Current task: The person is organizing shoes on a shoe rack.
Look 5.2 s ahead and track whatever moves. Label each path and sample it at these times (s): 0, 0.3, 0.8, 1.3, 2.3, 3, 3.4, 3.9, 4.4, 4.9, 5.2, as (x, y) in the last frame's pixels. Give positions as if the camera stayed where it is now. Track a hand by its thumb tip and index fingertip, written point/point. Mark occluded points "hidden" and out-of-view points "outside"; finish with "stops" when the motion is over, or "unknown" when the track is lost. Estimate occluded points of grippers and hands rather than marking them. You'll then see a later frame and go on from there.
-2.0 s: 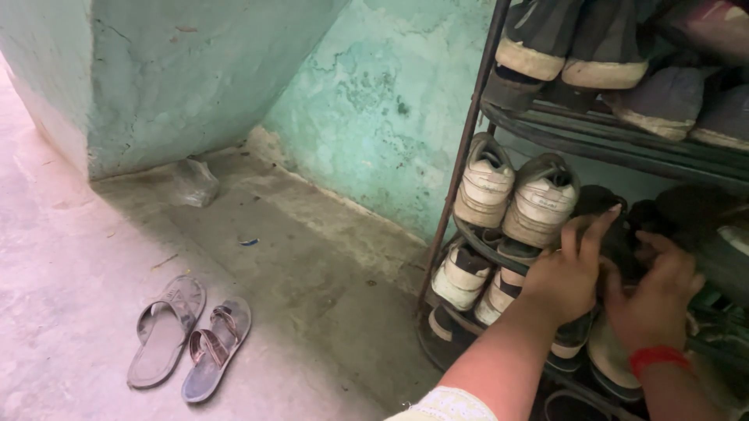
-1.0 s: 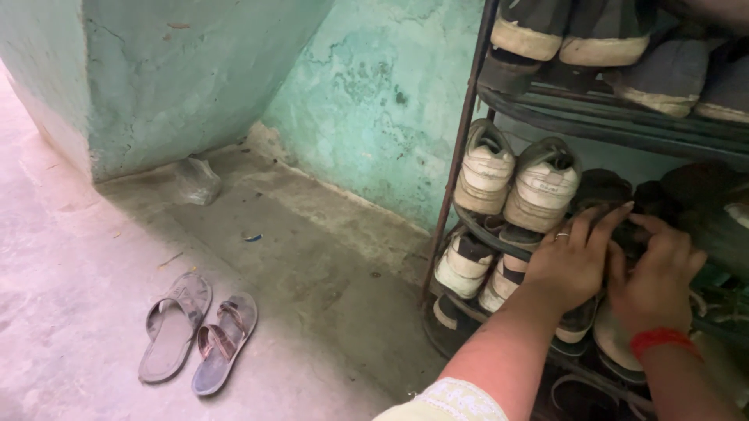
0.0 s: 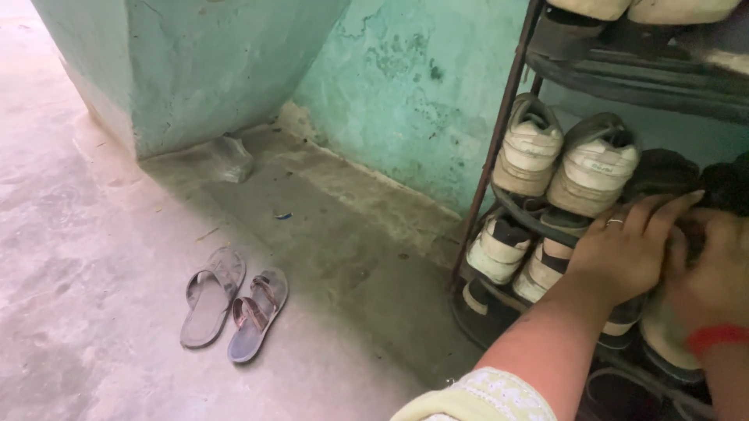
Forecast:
left hand: (677, 239)/(694, 188) (663, 232)/(672, 178) (662, 234)/(675, 179) (652, 241)/(672, 174) (665, 236)/(674, 180) (662, 237)/(678, 185) (666, 237)/(672, 189) (670, 237)/(670, 189) (676, 234)/(673, 188) (674, 242)/(672, 191) (655, 287)/(662, 236)
right hand: (674, 232)/(695, 226) (670, 239)/(698, 225) (671, 240)/(704, 220) (666, 244)/(716, 216) (664, 243)/(701, 219) (669, 240)/(704, 215) (676, 239)/(701, 229) (675, 233)/(698, 228) (681, 234)/(696, 228) (680, 241)/(695, 233) (664, 290)/(695, 287)

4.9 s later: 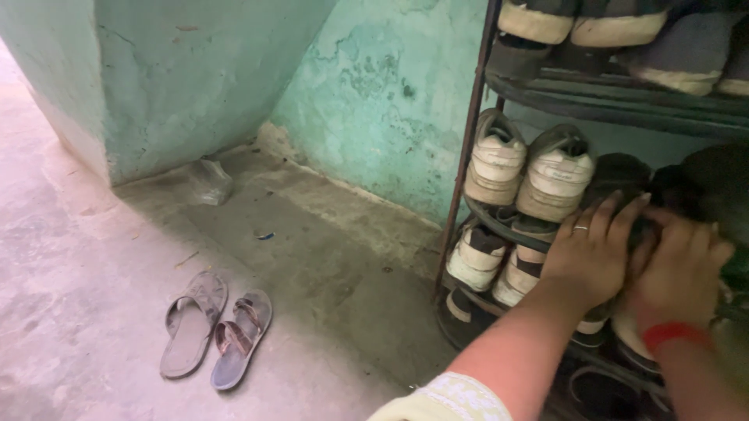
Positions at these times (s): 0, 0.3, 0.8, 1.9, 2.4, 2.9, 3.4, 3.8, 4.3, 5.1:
olive sandal with grey insole: (592, 320) (592, 320) (592, 320) (592, 320) (592, 320) (592, 320) (592, 320) (592, 320) (592, 320) (564, 307)
beige slide slipper: (630, 331) (630, 331) (630, 331) (659, 304) (654, 313) (653, 315) (650, 317) (651, 318) (649, 308) (643, 321)
beige slide slipper: hidden (718, 350) (718, 350) (744, 345) (746, 345) (743, 344) (745, 361) (747, 360) (746, 353) (711, 375)
left hand: (644, 241)/(638, 192) (628, 286)/(631, 236) (629, 347)/(592, 320) (647, 295)/(611, 323) (629, 337)/(602, 338) (630, 348)/(585, 340) (657, 355)/(626, 336) (674, 396)/(611, 340) (683, 390)/(612, 331) (575, 313)/(550, 290)
right hand: (650, 240)/(664, 232) (638, 288)/(667, 284) (686, 346)/(732, 386) outside (729, 376)/(735, 378) (716, 379)/(738, 388) (681, 362)/(721, 385) (673, 382)/(720, 384) (683, 384)/(717, 370) (569, 317)/(584, 305)

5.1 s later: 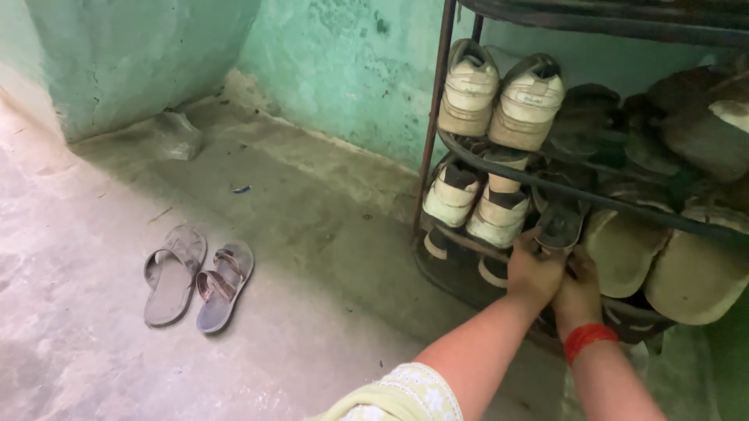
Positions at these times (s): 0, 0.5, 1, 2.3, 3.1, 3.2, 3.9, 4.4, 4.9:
olive sandal with grey insole: (506, 170) (506, 170) (498, 171) (511, 215) (514, 231) (517, 236) (593, 240) (631, 178) (608, 157)
olive sandal with grey insole: (562, 216) (560, 217) (555, 217) (569, 250) (609, 253) (612, 257) (722, 275) outside (742, 179)
left hand: (558, 249)/(534, 230) (508, 223)/(485, 221) (503, 186)/(479, 162) (517, 231)/(485, 215) (535, 286)/(493, 257) (540, 289)/(496, 260) (593, 312)/(550, 256) (626, 257)/(576, 206) (608, 234)/(558, 193)
right hand: (552, 253)/(565, 242) (563, 236)/(557, 240) (559, 244)/(557, 238) (582, 288)/(573, 285) (597, 307)/(590, 303) (599, 312)/(592, 308) (673, 332)/(672, 322) (723, 282)/(717, 274) (714, 260)/(706, 256)

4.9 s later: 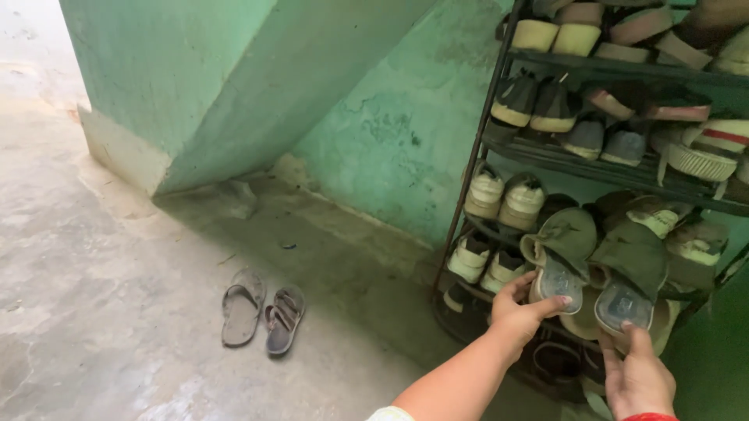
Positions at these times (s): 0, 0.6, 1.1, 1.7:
olive sandal with grey insole: (562, 257) (564, 223) (546, 216) (560, 212)
olive sandal with grey insole: (628, 276) (626, 235) (595, 229) (610, 223)
left hand: (565, 300)/(537, 274) (578, 246)/(545, 231) (555, 231)/(531, 217) (565, 225)/(544, 213)
right hand: (628, 324)/(626, 323) (643, 259)/(634, 267) (629, 238)/(618, 239) (624, 231)/(618, 233)

